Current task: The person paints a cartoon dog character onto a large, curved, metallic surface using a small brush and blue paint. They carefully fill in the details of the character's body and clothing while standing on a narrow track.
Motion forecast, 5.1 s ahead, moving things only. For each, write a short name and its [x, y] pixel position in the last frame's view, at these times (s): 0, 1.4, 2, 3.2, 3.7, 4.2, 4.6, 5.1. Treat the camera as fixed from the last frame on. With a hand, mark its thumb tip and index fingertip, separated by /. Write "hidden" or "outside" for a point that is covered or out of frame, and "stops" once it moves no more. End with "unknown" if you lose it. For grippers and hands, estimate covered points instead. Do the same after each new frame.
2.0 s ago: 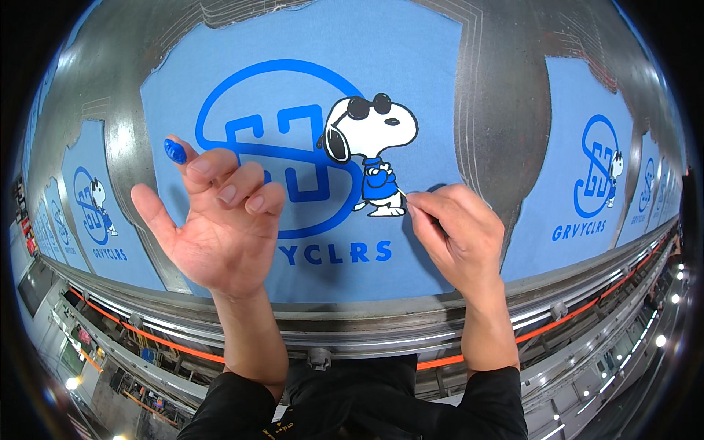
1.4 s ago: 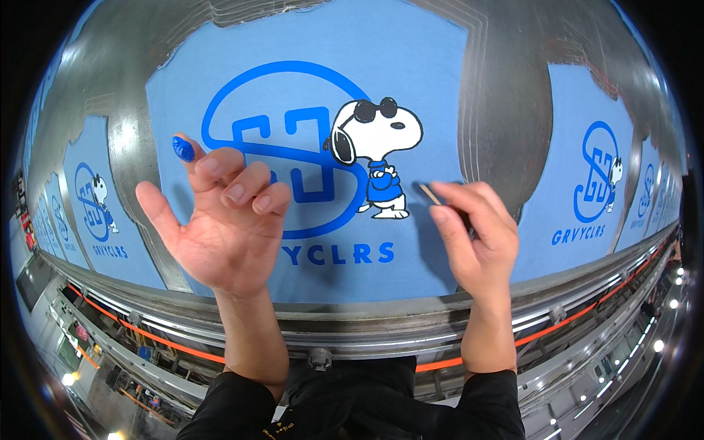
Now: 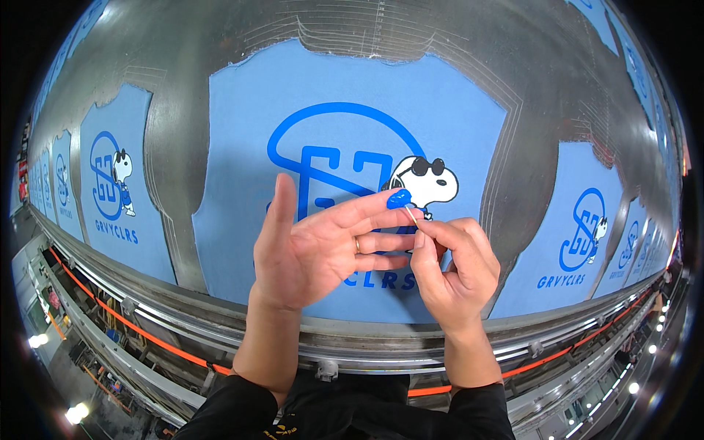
thin wooden toothpick: [412, 217] [397, 206] [399, 207] [397, 203] [398, 204] [395, 235] [447, 242] [233, 287]
left hand: [269, 175]/[396, 193] [192, 187]/[267, 149] unknown
right hand: [420, 233]/[424, 220] [412, 221]/[411, 211] [412, 222]/[411, 212] [412, 215]/[411, 206] [413, 217]/[411, 208] [401, 232]/[406, 225] [444, 237]/[446, 232] [244, 360]/[243, 354]

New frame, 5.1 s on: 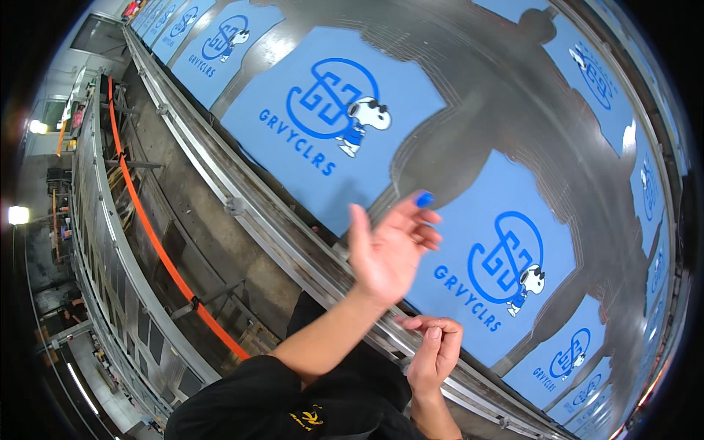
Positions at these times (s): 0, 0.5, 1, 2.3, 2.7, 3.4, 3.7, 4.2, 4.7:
thin wooden toothpick: [436, 275] [310, 228] [359, 175] [367, 159] [368, 159] [371, 163] [371, 163] [370, 162] [384, 161]
left hand: [342, 205]/[421, 196] [151, 186]/[181, 169] [193, 85]/[235, 71] [256, 52]/[286, 49] [257, 52]/[287, 50] [262, 55]/[292, 48] [261, 54]/[293, 49] [261, 54]/[292, 49] [257, 53]/[287, 50]
right hand: [438, 326]/[431, 322] [308, 237]/[309, 232] [363, 185]/[364, 178] [371, 175]/[372, 161] [370, 175]/[372, 161] [374, 178]/[376, 164] [374, 178]/[376, 164] [373, 178]/[376, 165] [382, 167]/[387, 164]

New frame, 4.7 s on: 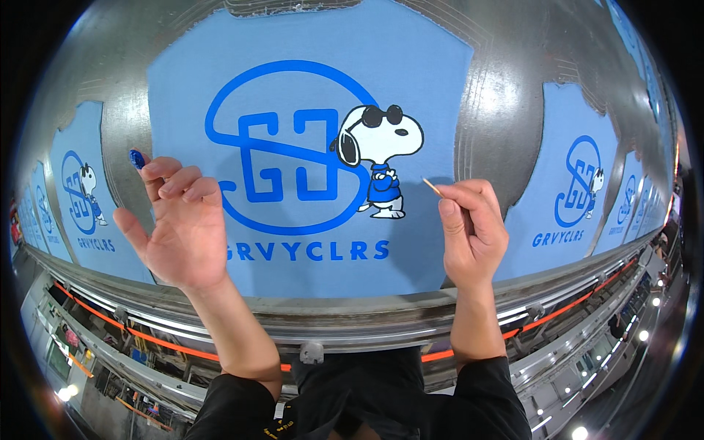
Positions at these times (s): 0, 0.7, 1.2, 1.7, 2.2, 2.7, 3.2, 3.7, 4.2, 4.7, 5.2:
thin wooden toothpick: [433, 188] [441, 207] [425, 205] [428, 205] [407, 196] [381, 186] [253, 147] [165, 128] [145, 130] [120, 149] [117, 202]
left hand: [116, 214]/[139, 165] [122, 211]/[144, 163] [126, 207]/[147, 168] [127, 206]/[147, 166] [122, 211]/[146, 150] [72, 297]/[74, 255] [71, 312]/[71, 274] [73, 310]/[80, 274] [73, 293]/[80, 270] [71, 287]/[76, 271] [77, 307]/[77, 280]
right hand: [440, 201]/[441, 191] [419, 209]/[437, 200] [414, 202]/[427, 200] [415, 201]/[429, 199] [433, 203]/[439, 196] [370, 212]/[367, 198] [151, 156]/[157, 147] [160, 140]/[170, 137] [144, 147]/[146, 142] [125, 162]/[124, 162] [120, 218]/[118, 213]

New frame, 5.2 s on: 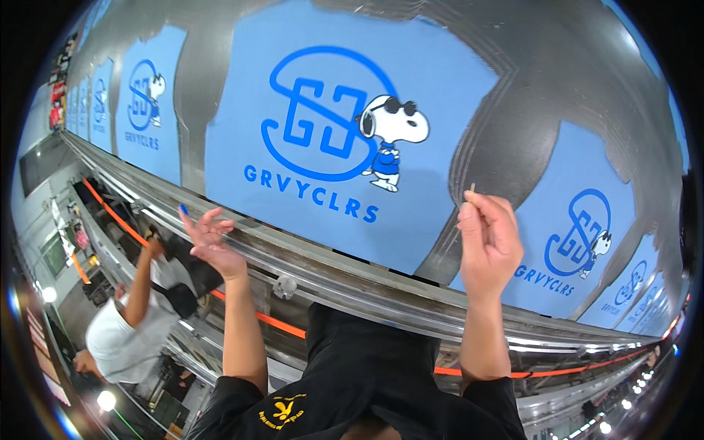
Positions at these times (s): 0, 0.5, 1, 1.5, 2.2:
thin wooden toothpick: [472, 190] [419, 177] [410, 177] stops
left hand: [188, 256]/[181, 210] [186, 271]/[187, 216] stops
right hand: [466, 208]/[467, 202] [424, 192]/[423, 181] [421, 192]/[415, 180] stops

